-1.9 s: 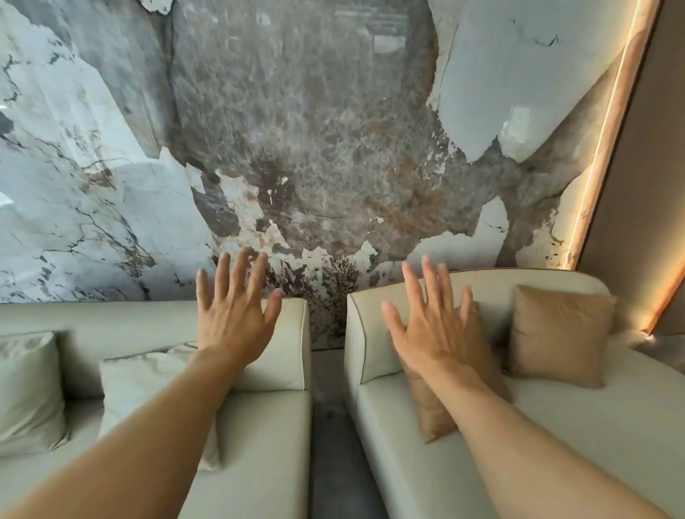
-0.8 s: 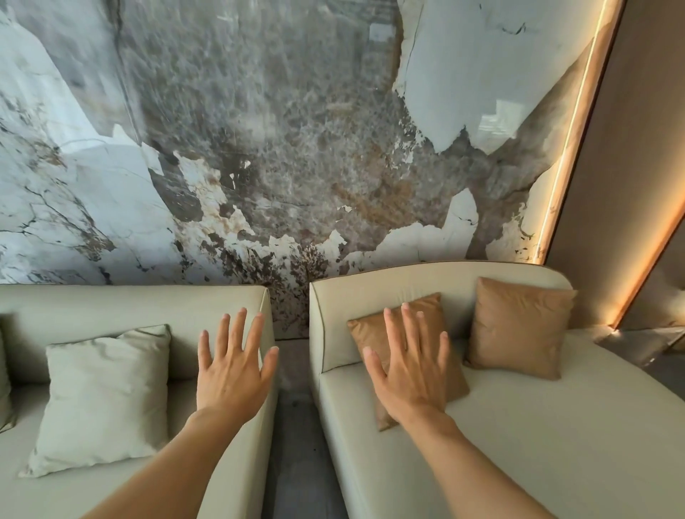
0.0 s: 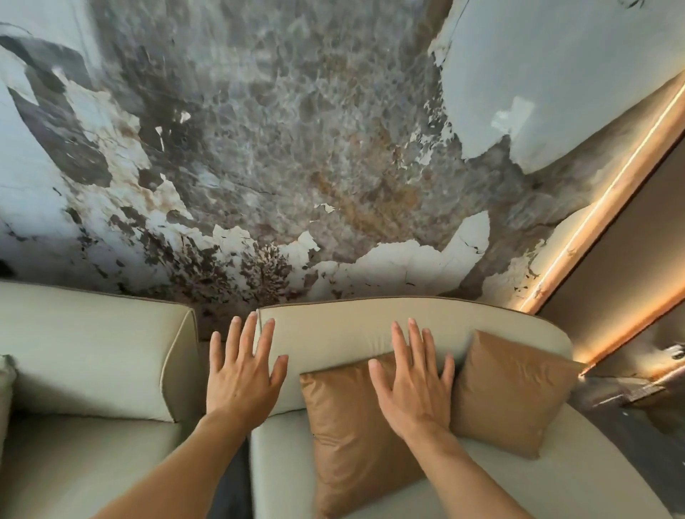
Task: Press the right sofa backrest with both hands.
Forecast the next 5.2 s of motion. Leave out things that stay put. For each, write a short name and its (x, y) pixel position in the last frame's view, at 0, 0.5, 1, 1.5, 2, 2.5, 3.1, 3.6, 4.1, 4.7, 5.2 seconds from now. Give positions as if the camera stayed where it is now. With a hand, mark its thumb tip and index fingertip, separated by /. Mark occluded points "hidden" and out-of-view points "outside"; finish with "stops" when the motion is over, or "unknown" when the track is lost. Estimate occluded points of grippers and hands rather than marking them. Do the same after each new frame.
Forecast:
cream leather chaise sofa section: (471, 455) (471, 455) (363, 345) (356, 330) (353, 311) (350, 299) (349, 298) (349, 293) (351, 285) (350, 285) (361, 400)
left hand: (284, 350)/(267, 316) (310, 326)/(299, 307) (306, 336)/(293, 317) (305, 330)/(291, 311) (307, 302)/(295, 284) (310, 286)/(299, 269) (310, 284)/(300, 267) (311, 279)/(302, 263) (314, 268)/(306, 252) (316, 269)/(308, 254) (300, 283)/(299, 264)
right hand: (375, 355)/(396, 319) (382, 319)/(391, 298) (364, 326)/(371, 309) (363, 320)/(372, 305) (362, 299)/(370, 286) (362, 287)/(372, 275) (362, 285)/(372, 273) (362, 282)/(372, 270) (363, 273)/(373, 263) (364, 274)/(374, 264) (350, 291)/(362, 284)

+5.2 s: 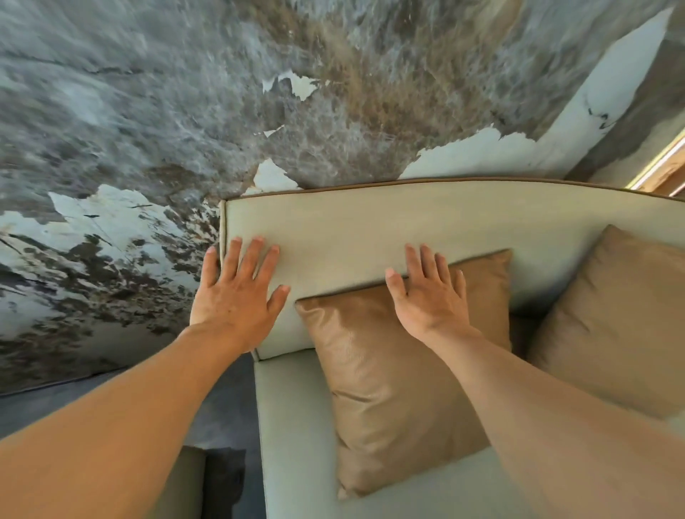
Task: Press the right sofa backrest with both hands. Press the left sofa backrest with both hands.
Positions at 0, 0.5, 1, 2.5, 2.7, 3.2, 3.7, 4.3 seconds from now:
cream leather sofa with curved armrest: (182, 482) (182, 482) (182, 482) (182, 482) outside outside outside outside
left hand: (280, 284)/(268, 240) (154, 513)/(125, 406) unknown
right hand: (392, 271)/(409, 245) (337, 435)/(367, 354) outside outside outside outside outside outside

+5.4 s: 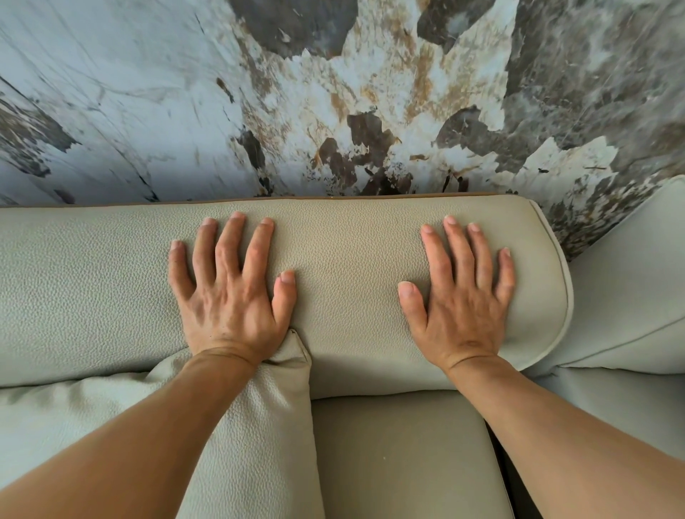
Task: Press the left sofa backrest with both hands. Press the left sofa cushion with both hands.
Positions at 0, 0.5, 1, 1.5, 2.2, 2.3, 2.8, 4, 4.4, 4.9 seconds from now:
cream leather sofa with curved armrest: (155, 321) (160, 304) (160, 299) (148, 300) outside outside outside outside outside outside
left hand: (284, 265)/(258, 219) (283, 239)/(258, 198) (285, 236)/(260, 197) (286, 236)/(262, 193) outside outside unknown
right hand: (406, 272)/(432, 224) (399, 240)/(422, 195) (398, 235)/(423, 191) (395, 239)/(420, 196) (134, 427)/(234, 318) outside/(80, 374) unknown

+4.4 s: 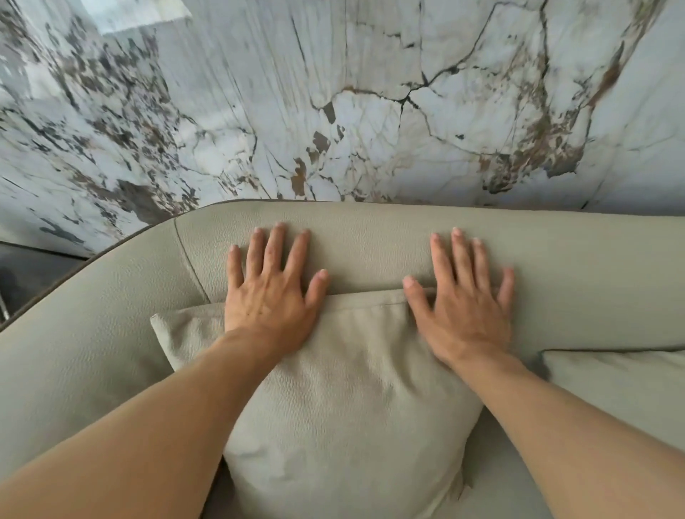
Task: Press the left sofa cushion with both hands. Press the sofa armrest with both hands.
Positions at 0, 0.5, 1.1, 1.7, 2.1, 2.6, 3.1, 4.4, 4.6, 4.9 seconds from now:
cream leather sofa with curved armrest: (524, 326) (527, 329) (522, 314) (519, 302) (520, 299) (527, 301) (510, 287) (466, 445) stops
left hand: (322, 268)/(300, 223) (324, 269)/(300, 223) (327, 234)/(305, 193) (330, 212)/(310, 173) (332, 197)/(315, 159) (332, 198)/(316, 161) (324, 197)/(316, 163) (246, 271)/(295, 240) (184, 277)/(246, 247) (30, 291)/(113, 261)
right hand: (411, 276)/(442, 230) (411, 271)/(442, 231) (405, 239)/(437, 204) (403, 219)/(436, 186) (404, 205)/(436, 175) (403, 203)/(436, 176) (401, 207)/(432, 174) (310, 355)/(384, 372) (223, 413)/(310, 448) outside

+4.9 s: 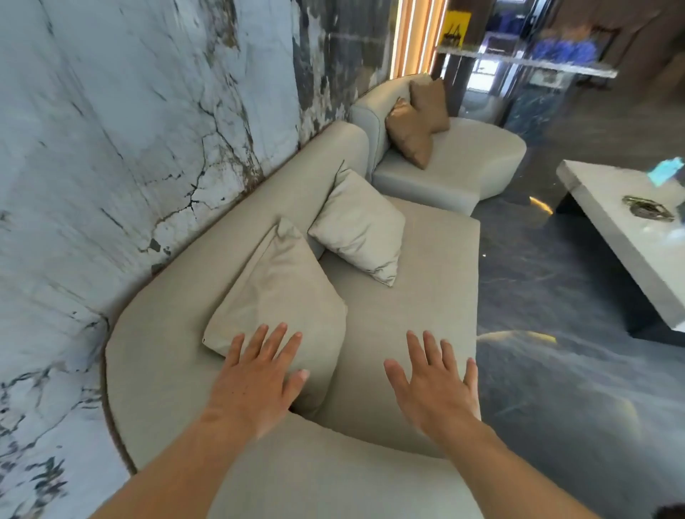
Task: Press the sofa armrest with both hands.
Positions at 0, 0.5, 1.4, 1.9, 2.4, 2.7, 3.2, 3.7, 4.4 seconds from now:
cream leather sofa with curved armrest: (364, 305) (364, 305) (306, 403) (312, 387) (328, 351) (341, 332) (351, 306) (355, 299) (354, 273)
left hand: (303, 362)/(298, 320) (259, 440)/(265, 390) (253, 493)/(261, 431) (261, 476)/(266, 423) (287, 423)/(289, 380) (300, 394)/(301, 357) (317, 353)/(315, 323) (318, 348)/(317, 319) (326, 343)/(323, 316)
right hand: (392, 357)/(412, 325) (361, 472)/(395, 432) outside/(352, 478) (325, 510)/(362, 468) (347, 451)/(377, 419) (358, 418)/(385, 391) (369, 374)/(394, 352) stops

